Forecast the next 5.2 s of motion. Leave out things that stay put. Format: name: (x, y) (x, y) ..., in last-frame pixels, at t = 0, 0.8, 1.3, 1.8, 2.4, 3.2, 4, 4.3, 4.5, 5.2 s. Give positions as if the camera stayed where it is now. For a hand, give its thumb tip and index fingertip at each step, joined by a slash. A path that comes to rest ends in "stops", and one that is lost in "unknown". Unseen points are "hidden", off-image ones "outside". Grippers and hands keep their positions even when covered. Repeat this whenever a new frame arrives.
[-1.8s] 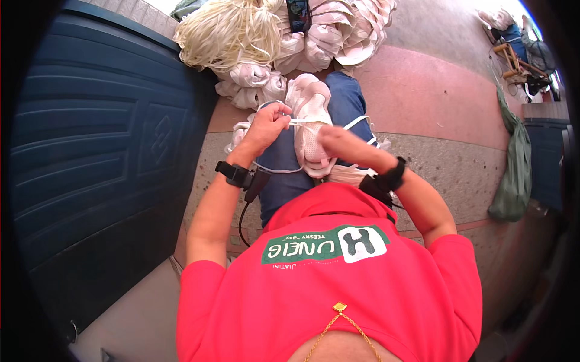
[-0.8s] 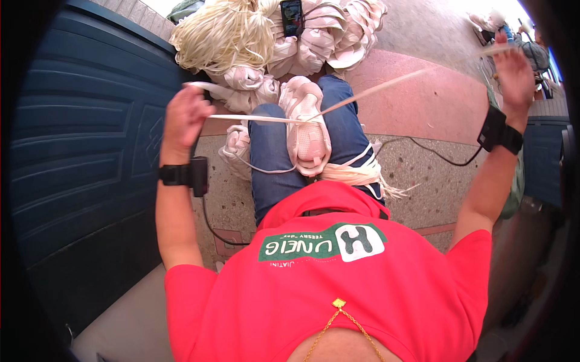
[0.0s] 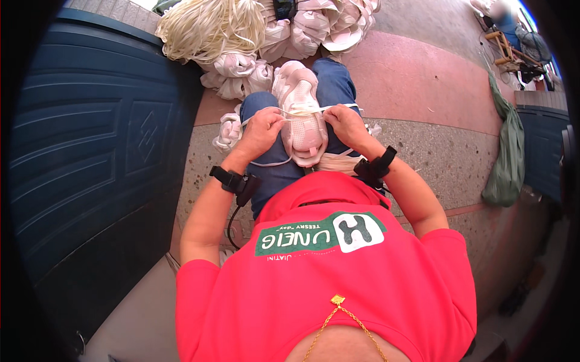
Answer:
cream flat shoelace: (304, 112) (302, 110) (302, 111) (302, 112) (303, 112) (316, 98) (304, 115) (299, 114) (296, 116) (301, 114)
left hand: (284, 120)/(283, 116) (280, 119)/(279, 121) (288, 122)/(281, 122) (286, 135)/(278, 124) (287, 130)/(286, 123) (321, 96)/(319, 82) (288, 116)/(291, 104) (281, 119)/(285, 111) stops
right hand: (327, 115)/(327, 117) (320, 117)/(325, 114) (319, 124)/(329, 123) (323, 126)/(326, 121) (322, 123)/(319, 118) (319, 125)/(320, 122) (345, 90)/(343, 101) (303, 138)/(306, 139) (300, 130)/(303, 128) (375, 87)/(379, 101)

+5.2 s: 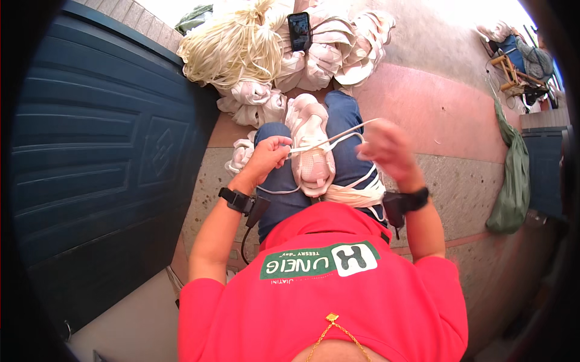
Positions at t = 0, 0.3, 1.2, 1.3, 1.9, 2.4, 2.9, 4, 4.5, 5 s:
cream flat shoelace: (311, 147) (316, 148) (314, 152) (317, 152) (313, 148) (311, 149) (295, 155) (320, 148) (312, 150) (315, 147)
left hand: (289, 149)/(292, 144) (300, 145)/(303, 141) (304, 146)/(305, 145) (308, 149)/(309, 147) (297, 136)/(298, 153) (167, 108)/(172, 112) (252, 136)/(256, 141) (311, 143)/(306, 156) (174, 98)/(182, 99) (311, 158)/(308, 157)
right hand: (380, 123)/(383, 137) (517, 158)/(515, 166) (519, 171)/(513, 180) (520, 181)/(514, 185) (481, 129)/(474, 126) (337, 153)/(334, 151) (298, 157)/(295, 154) (463, 109)/(448, 103) (344, 150)/(345, 141) (337, 156)/(344, 161)

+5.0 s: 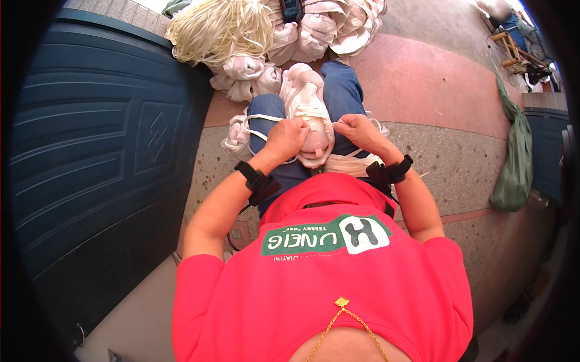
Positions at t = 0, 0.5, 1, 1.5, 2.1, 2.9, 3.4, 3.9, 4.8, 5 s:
left hand: (308, 129)/(305, 128) (302, 127)/(299, 129) (306, 129)/(308, 132) (304, 129)/(302, 131) (311, 129)/(312, 130) (315, 130)/(315, 137) (312, 118)/(307, 114) outside (176, 17)/(181, 13) (264, 89)/(262, 74)
right hand: (336, 125)/(342, 131) (340, 124)/(346, 128) (325, 128)/(321, 114) (325, 127)/(321, 113) (323, 126)/(318, 113) (324, 129)/(318, 115) (323, 121)/(321, 111) (339, 115)/(342, 114) (322, 120)/(323, 123) (319, 120)/(319, 124)

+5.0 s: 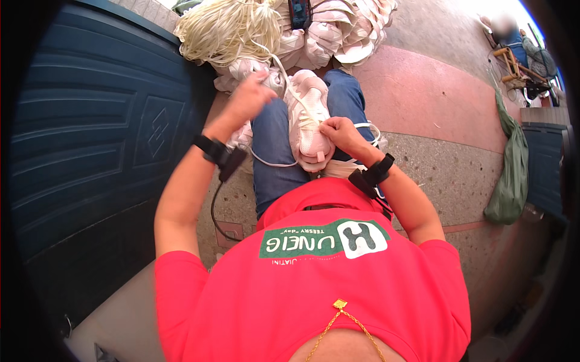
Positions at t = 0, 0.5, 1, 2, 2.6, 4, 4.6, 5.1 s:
left hand: (270, 92)/(269, 77) (309, 131)/(309, 110) (305, 127)/(303, 108) (281, 139)/(280, 129) (289, 135)/(287, 145) (285, 144)/(284, 143) (288, 137)/(287, 140) (296, 133)/(292, 135)
right hand: (321, 126)/(321, 130) (319, 128)/(319, 131) (312, 133)/(314, 127) (384, 107)/(382, 101) (343, 136)/(337, 127) (352, 147)/(350, 143) (348, 146)/(346, 142) (342, 136)/(342, 136)

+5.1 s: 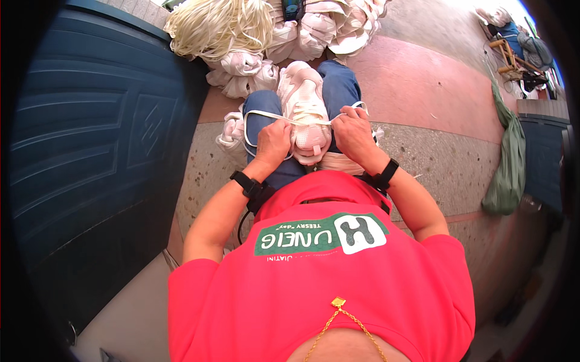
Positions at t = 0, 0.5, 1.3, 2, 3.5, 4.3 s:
right hand: (339, 128)/(338, 127) (340, 129)/(338, 125) (332, 126)/(333, 126) (329, 131)/(327, 125) (292, 134)/(297, 132) (327, 135)/(329, 144)

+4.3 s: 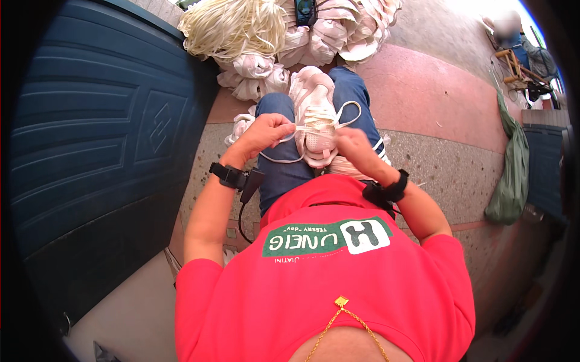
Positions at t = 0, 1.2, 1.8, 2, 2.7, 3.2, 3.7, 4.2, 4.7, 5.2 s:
pale pink shoe upper: (316, 120) (313, 111) (316, 122) (316, 122) (318, 122) (314, 121) (320, 116) (317, 115) (310, 110) (316, 120)
cream flat shoelace: (316, 122) (330, 118) (316, 128) (316, 129) (316, 129) (315, 126) (324, 123) (318, 121) (316, 105) (318, 122)
left hand: (292, 128)/(291, 131) (342, 152)/(350, 141) (251, 113)/(254, 117) (290, 136)/(292, 139) (292, 139)/(291, 140) (298, 137)/(295, 140) (311, 140)/(307, 139) (312, 144)/(310, 141) (327, 113)/(325, 113) (264, 99)/(262, 99)
right hand: (336, 139)/(337, 148) (451, 88)/(447, 116) (381, 108)/(379, 110) (352, 138)/(353, 139) (341, 136)/(341, 134) (340, 135)/(345, 136) (343, 138)/(343, 134) (340, 139)/(342, 139) (334, 111)/(336, 109) (367, 97)/(369, 89)

